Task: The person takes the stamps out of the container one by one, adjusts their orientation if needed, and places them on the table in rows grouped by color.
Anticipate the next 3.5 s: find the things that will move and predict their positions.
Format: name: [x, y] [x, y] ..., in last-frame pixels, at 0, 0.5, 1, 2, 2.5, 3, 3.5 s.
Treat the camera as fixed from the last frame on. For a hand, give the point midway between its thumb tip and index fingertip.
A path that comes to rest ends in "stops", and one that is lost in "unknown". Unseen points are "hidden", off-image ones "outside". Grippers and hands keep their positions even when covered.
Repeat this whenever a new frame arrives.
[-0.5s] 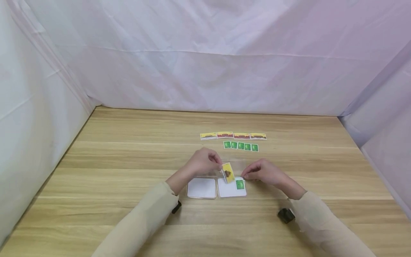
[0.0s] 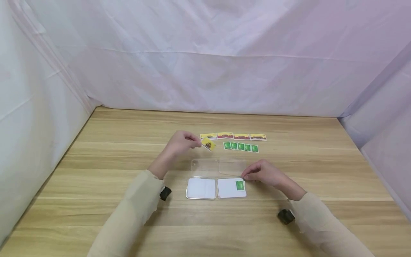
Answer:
yellow stamp with a building picture: [208, 144] [190, 134] [189, 136] [192, 137] stops
left hand: [200, 145] [183, 136] [180, 140] [178, 143] [178, 143] [184, 142] unknown

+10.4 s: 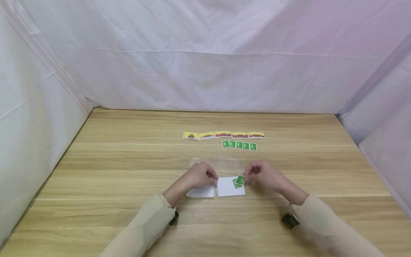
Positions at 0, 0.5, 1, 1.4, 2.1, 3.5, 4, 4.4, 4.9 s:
small green stamp: [240, 180] [250, 164] [259, 153] [263, 146] stops
right hand: [248, 179] [256, 163] [265, 150] [269, 143] [266, 144] [267, 144] [255, 156] [247, 167] [241, 178]

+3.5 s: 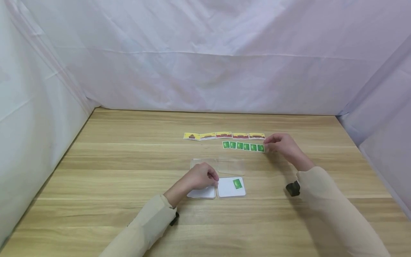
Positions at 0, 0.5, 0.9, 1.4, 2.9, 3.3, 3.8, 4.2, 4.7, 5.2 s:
right hand: [268, 145] [256, 157] [247, 168] [241, 179] [239, 183] [240, 183] [240, 182] stops

